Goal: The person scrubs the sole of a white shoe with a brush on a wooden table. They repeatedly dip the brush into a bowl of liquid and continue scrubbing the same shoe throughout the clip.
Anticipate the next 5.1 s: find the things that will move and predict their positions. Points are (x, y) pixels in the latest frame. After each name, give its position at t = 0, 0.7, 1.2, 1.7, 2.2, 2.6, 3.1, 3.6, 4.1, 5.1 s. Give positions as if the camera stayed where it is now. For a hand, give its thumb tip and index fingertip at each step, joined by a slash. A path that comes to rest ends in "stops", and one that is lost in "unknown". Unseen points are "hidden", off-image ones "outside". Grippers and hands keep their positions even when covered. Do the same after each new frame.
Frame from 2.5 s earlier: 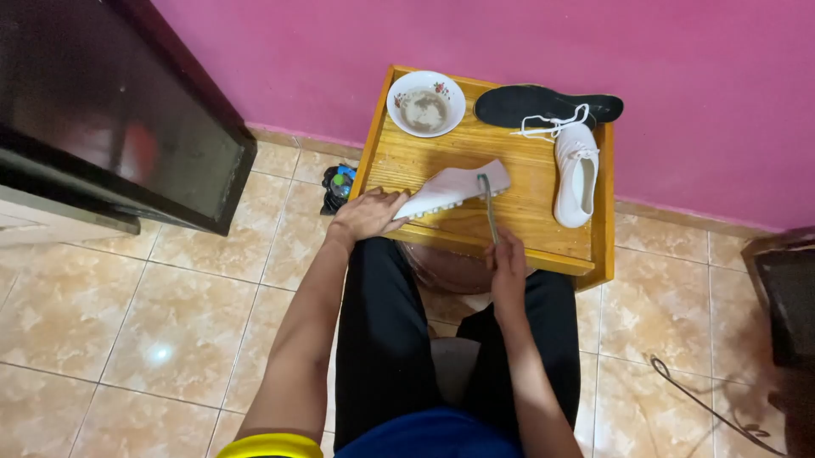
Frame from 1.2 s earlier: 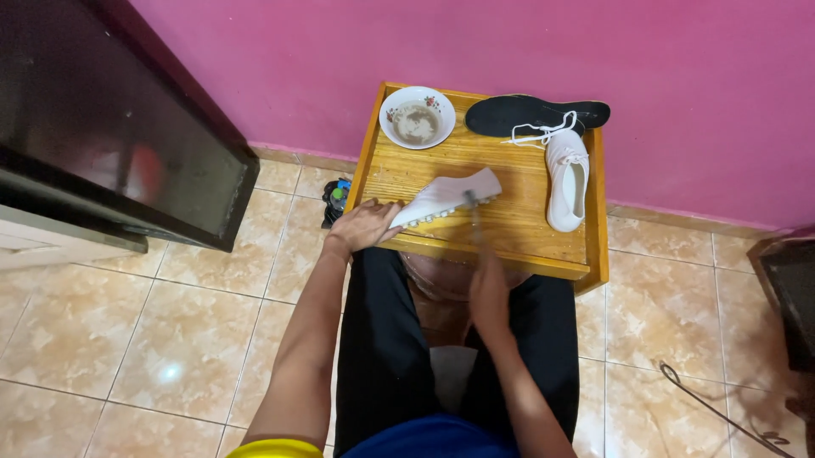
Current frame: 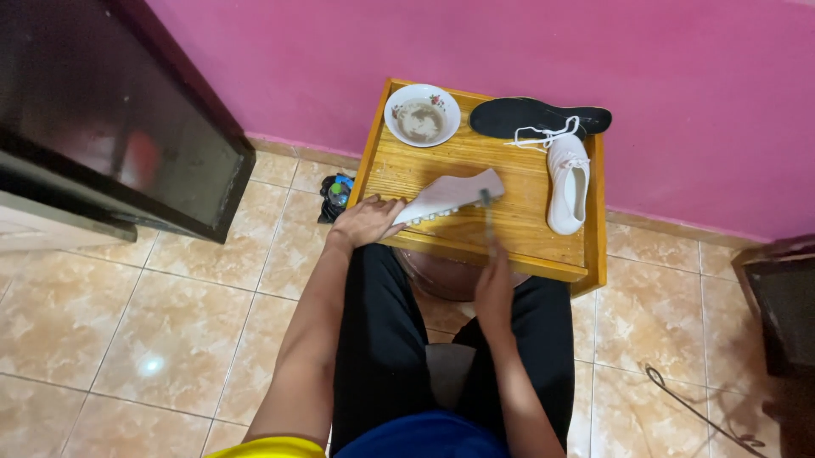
gray toothbrush: (489, 221) (492, 220) (502, 216) (497, 217) (454, 230) (427, 238) (438, 237) (440, 238) (421, 241) (406, 244)
right hand: (491, 257)/(503, 235) (493, 261)/(497, 233) (505, 255)/(511, 227) (502, 250)/(510, 230) (463, 273)/(468, 246) (437, 280)/(437, 257) (438, 283)/(442, 255) (447, 280)/(451, 253) (428, 283)/(429, 256) (419, 284)/(419, 256)

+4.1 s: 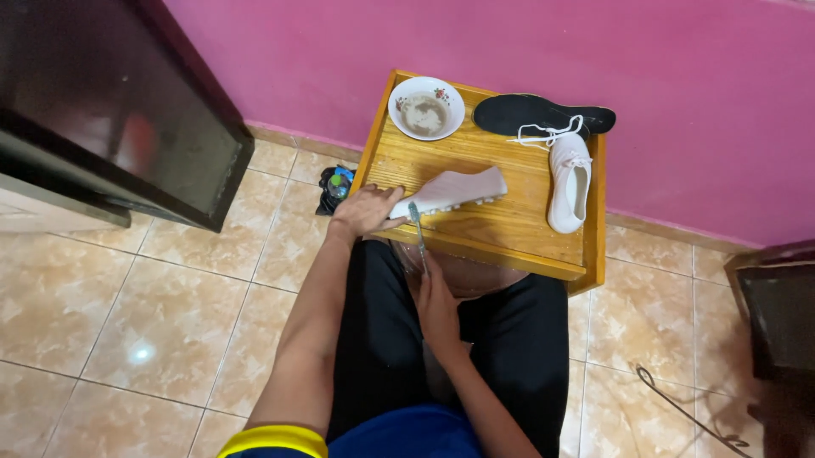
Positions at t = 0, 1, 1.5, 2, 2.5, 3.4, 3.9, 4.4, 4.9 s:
gray toothbrush: (420, 237) (405, 239) (447, 225) (473, 222) (503, 217) (505, 217) (497, 217) (500, 215) (448, 223)
right hand: (426, 279)/(427, 252) (416, 279)/(418, 252) (454, 266)/(458, 246) (477, 262)/(483, 241) (504, 251)/(511, 228) (504, 251)/(509, 228) (497, 252)/(505, 232) (498, 251)/(505, 226) (453, 262)/(456, 238)

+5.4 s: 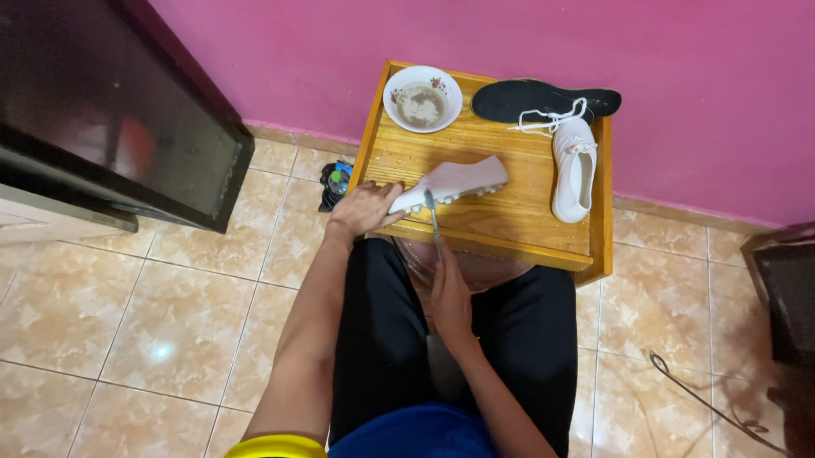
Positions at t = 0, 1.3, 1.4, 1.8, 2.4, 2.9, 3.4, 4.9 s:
gray toothbrush: (434, 223) (429, 223) (432, 222) (452, 222) (513, 207) (510, 213) (501, 207) (414, 227)
right hand: (439, 267)/(442, 240) (440, 263)/(442, 242) (440, 265)/(441, 243) (458, 263)/(457, 240) (514, 244)/(518, 223) (513, 243)/(515, 221) (497, 239)/(507, 215) (418, 262)/(423, 232)

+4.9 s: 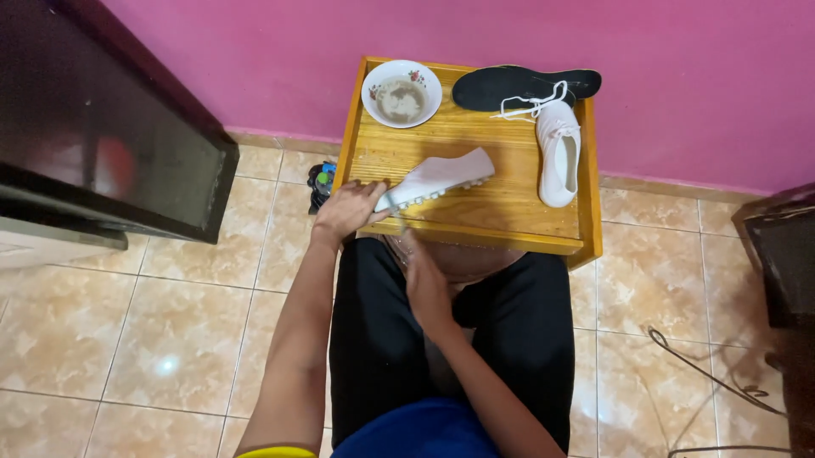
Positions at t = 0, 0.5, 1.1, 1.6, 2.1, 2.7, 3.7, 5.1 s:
gray toothbrush: (401, 223) (395, 228) (404, 225) (416, 220) (454, 206) (444, 210) (416, 220) (409, 225)
right hand: (408, 257)/(410, 227) (406, 260)/(404, 230) (412, 258)/(412, 228) (426, 256)/(424, 229) (456, 244)/(459, 218) (450, 244)/(452, 219) (422, 257)/(425, 230) (414, 260)/(417, 233)

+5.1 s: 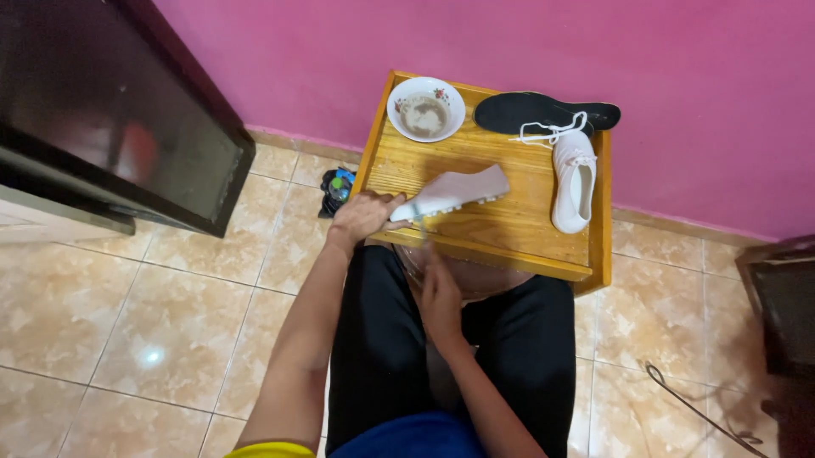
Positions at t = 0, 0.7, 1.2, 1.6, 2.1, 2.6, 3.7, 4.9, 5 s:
gray toothbrush: (424, 234) (470, 222) (507, 211) (513, 215) (513, 214) (511, 210) (465, 219) (410, 235) (413, 231)
right hand: (426, 269)/(431, 243) (473, 254)/(475, 231) (507, 240)/(514, 218) (519, 240)/(528, 219) (512, 238)/(517, 216) (508, 241)/(516, 217) (466, 254)/(471, 226) (419, 267)/(422, 238) (422, 266)/(424, 239)

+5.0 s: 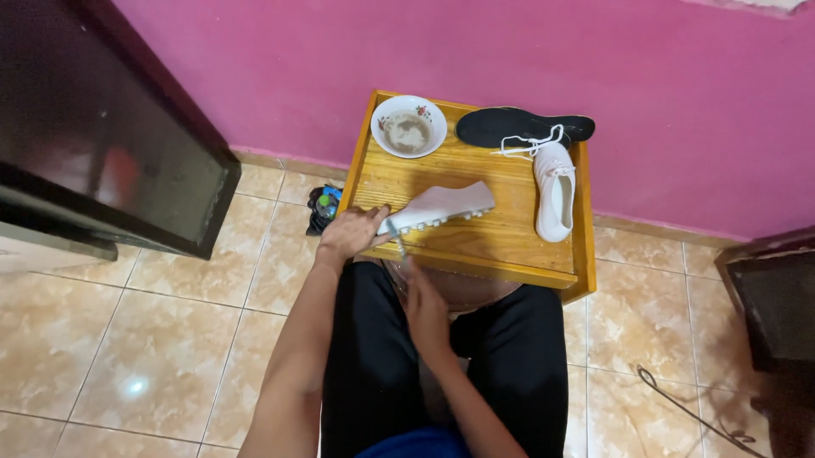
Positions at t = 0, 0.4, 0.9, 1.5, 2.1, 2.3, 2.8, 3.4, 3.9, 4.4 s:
gray toothbrush: (401, 248) (416, 244) (424, 242) (464, 232) (475, 232) (480, 231) (482, 230) (476, 234) (500, 233) (475, 226)
right hand: (411, 283)/(412, 256) (418, 279)/(423, 255) (427, 279)/(432, 255) (465, 267)/(470, 244) (475, 266)/(481, 243) (481, 266)/(485, 245) (483, 264)/(488, 246) (477, 264)/(480, 242) (500, 257)/(506, 237) (477, 253)/(479, 234)

